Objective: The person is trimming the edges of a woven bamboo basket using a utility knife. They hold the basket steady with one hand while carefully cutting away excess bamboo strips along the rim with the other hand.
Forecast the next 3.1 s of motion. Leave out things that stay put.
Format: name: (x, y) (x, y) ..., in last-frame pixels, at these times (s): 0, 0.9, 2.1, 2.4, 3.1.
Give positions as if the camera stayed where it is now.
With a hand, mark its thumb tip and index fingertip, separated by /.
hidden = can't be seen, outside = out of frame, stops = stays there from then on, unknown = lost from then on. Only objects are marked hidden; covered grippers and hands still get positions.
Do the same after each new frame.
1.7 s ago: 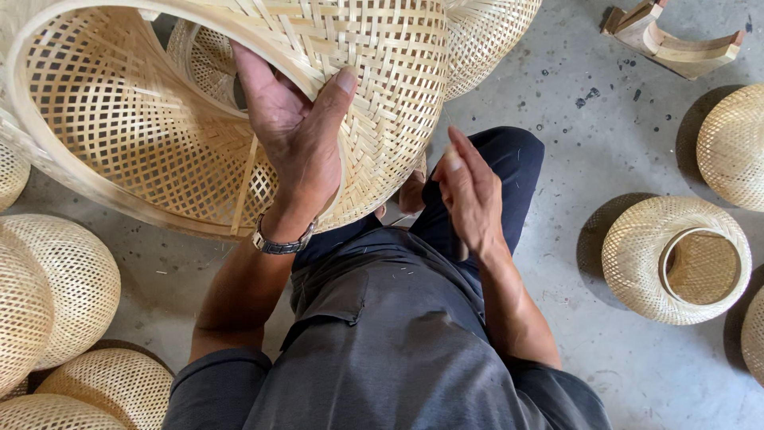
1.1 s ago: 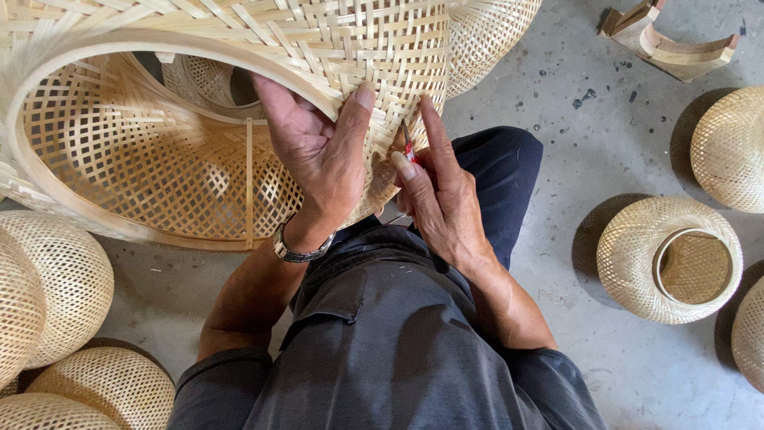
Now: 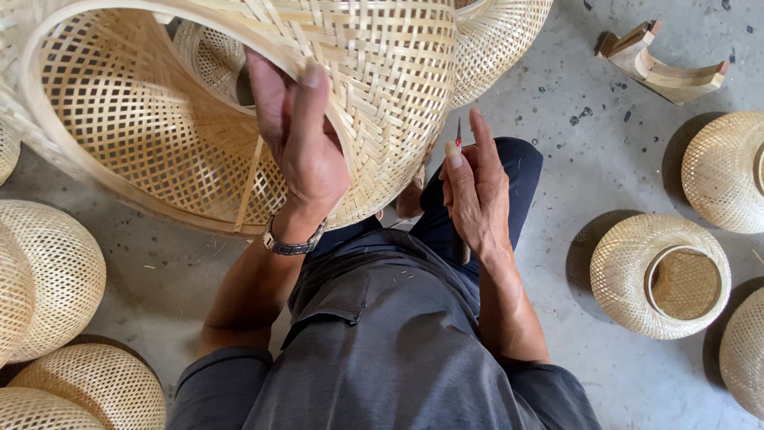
large woven bamboo basket: (227, 119) (273, 96) outside outside (382, 79)
long-handled knife with red band: (458, 146) (481, 193) (462, 183) (444, 199) (582, 176)
left hand: (316, 89)/(257, 43) (400, 96)/(401, 39) outside outside (202, 19)/(241, 14)
right hand: (453, 151)/(474, 111) (506, 129)/(481, 119) (475, 125)/(444, 134) (493, 80)/(464, 79) (583, 145)/(595, 100)

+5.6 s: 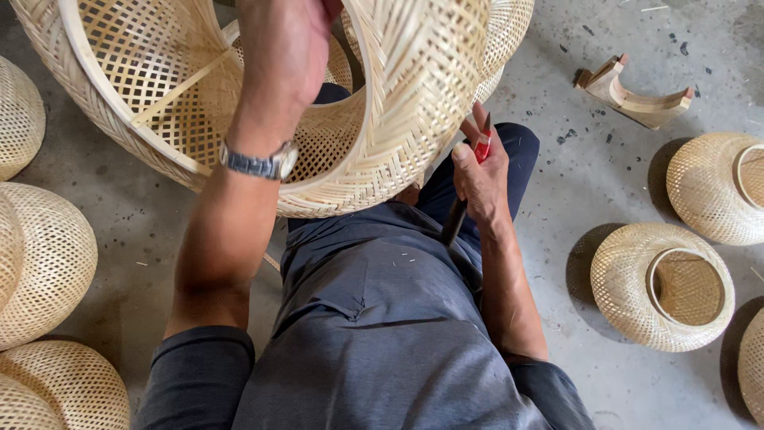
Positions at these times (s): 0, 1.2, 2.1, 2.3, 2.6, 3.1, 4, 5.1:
large woven bamboo basket: hidden (239, 108) (237, 109) (234, 111) (242, 106) (261, 107) (282, 116) (283, 116)
long-handled knife with red band: (473, 173) (470, 171) (444, 150) (439, 148) (441, 138) (440, 146) (437, 149) (417, 145)
right hand: (455, 145)/(471, 106) (475, 138)/(464, 132) (406, 160)/(420, 94) (403, 164)/(413, 89) (407, 158)/(406, 84) (410, 164)/(403, 95) (405, 170)/(403, 117) (395, 168)/(392, 119)

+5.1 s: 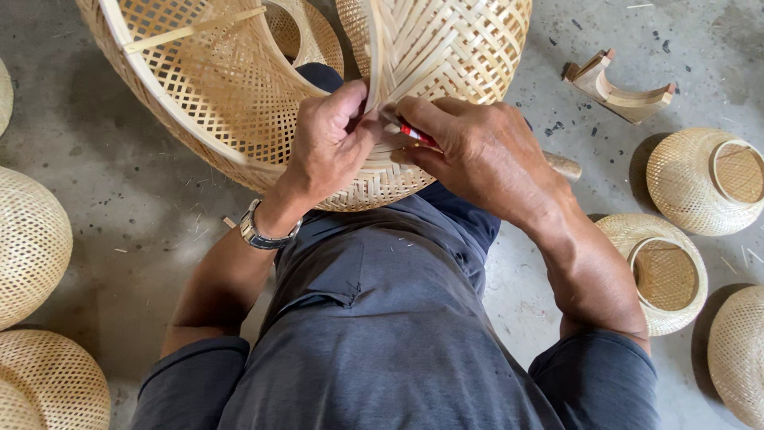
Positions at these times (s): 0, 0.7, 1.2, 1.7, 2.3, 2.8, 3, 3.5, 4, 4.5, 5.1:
large woven bamboo basket: (286, 102) (279, 102) (274, 100) (269, 100) (272, 98) (270, 100) (270, 100) (265, 100) (263, 96) (268, 99) (273, 103)
long-handled knife with red band: (424, 136) (490, 148) (434, 150) (445, 140) (441, 134) (433, 132) (433, 132) (425, 146) (451, 134) (455, 124) (436, 113)
left hand: (376, 106)/(388, 101) (366, 103)/(375, 84) (374, 106)/(380, 89) (397, 117)/(392, 102) (403, 120)/(398, 104) (400, 119)/(397, 104) (399, 119)/(397, 102) (390, 119)/(389, 105) (389, 117)/(388, 96) (389, 119)/(390, 107) (391, 116)/(393, 99)
right hand: (401, 159)/(400, 109) (450, 144)/(481, 95) (420, 156)/(436, 94) (441, 156)/(455, 108) (431, 155)/(450, 108) (427, 154)/(440, 107) (427, 152)/(438, 104) (416, 166)/(430, 115) (424, 140)/(427, 89) (421, 132)/(427, 91) (409, 133)/(405, 104)

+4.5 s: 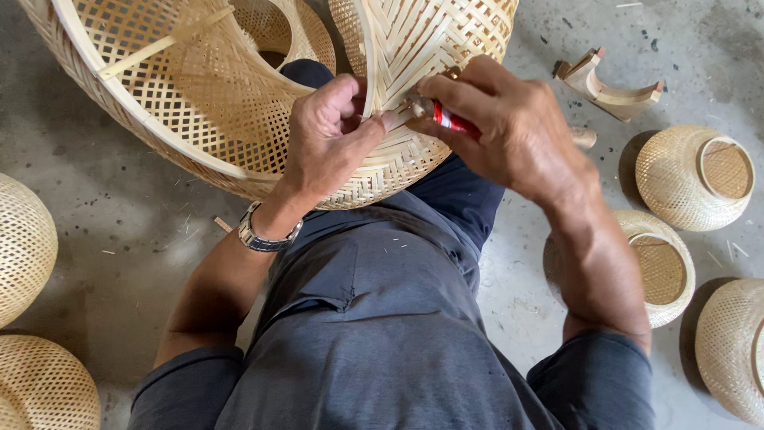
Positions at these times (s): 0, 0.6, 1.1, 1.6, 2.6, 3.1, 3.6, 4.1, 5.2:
large woven bamboo basket: (263, 96) (268, 99) (268, 101) (259, 96) (239, 90) (239, 96) (222, 109) (227, 112) (233, 114)
long-handled knife with red band: (454, 119) (435, 108) (417, 141) (407, 146) (442, 135) (441, 134) (445, 97) (418, 128) (407, 121)
left hand: (386, 115)/(387, 102) (388, 112)/(391, 95) (379, 102)/(379, 84) (376, 97)/(379, 81) (356, 51)/(355, 57) (358, 92)/(359, 51) (359, 110)/(333, 27) (369, 107)/(370, 70) (375, 116)/(375, 96)
right hand: (419, 128)/(424, 86) (407, 129)/(402, 99) (402, 134)/(392, 99) (403, 147)/(395, 98) (411, 127)/(437, 76) (409, 130)/(439, 74) (435, 109)/(452, 54) (414, 142)/(431, 92) (397, 143)/(416, 91)

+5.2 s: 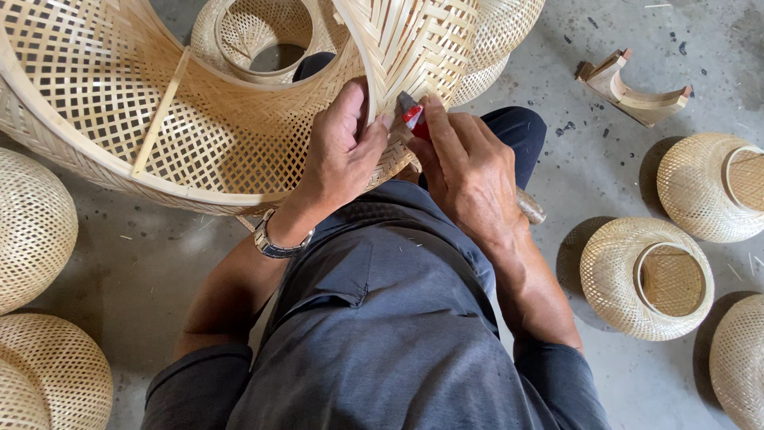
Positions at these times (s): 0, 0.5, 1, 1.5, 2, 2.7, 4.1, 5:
long-handled knife with red band: (418, 122) (413, 123) (411, 125) (405, 123) (400, 124) (399, 111) (408, 131) (410, 129)
left hand: (385, 115)/(385, 94) (387, 112)/(389, 96) (381, 125)/(390, 82) (377, 121)/(388, 78) (376, 133)/(382, 67) (382, 126)/(379, 57) (379, 123)/(380, 97) (383, 120)/(384, 83)
right hand: (407, 145)/(429, 92) (402, 145)/(418, 96) (401, 148)/(411, 107) (395, 142)/(401, 100) (394, 147)/(407, 98) (408, 147)/(418, 95) (406, 158)/(419, 113) (412, 153)/(423, 110)

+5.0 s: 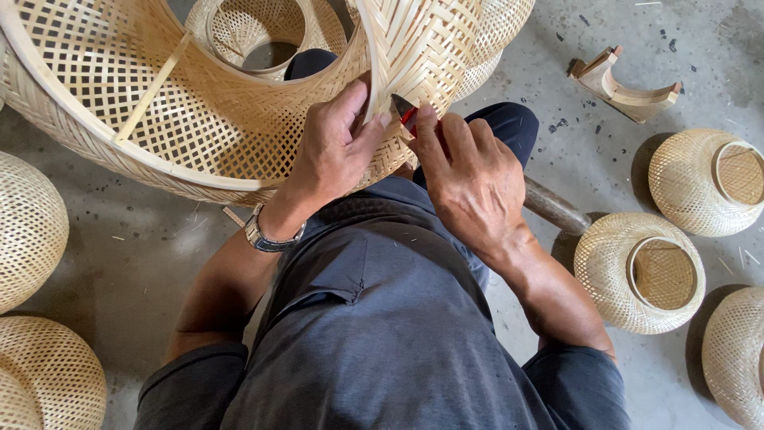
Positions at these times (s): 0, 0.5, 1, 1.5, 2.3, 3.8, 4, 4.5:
large woven bamboo basket: (241, 102) (244, 104) (242, 104) (239, 105) (239, 103) (235, 115) stops
left hand: (386, 113)/(387, 75) (394, 117)/(396, 83) (387, 114)/(393, 77) (392, 116)/(394, 79) (387, 115)/(391, 76) (390, 114)/(397, 89) (391, 114)/(398, 83) (390, 113)/(396, 76)
right hand: (415, 144)/(426, 101) (429, 151)/(436, 108) (406, 146)/(422, 104) (415, 149)/(429, 107) (411, 144)/(418, 115) (410, 153)/(420, 105) (423, 149)/(420, 102) (423, 140)/(421, 91)

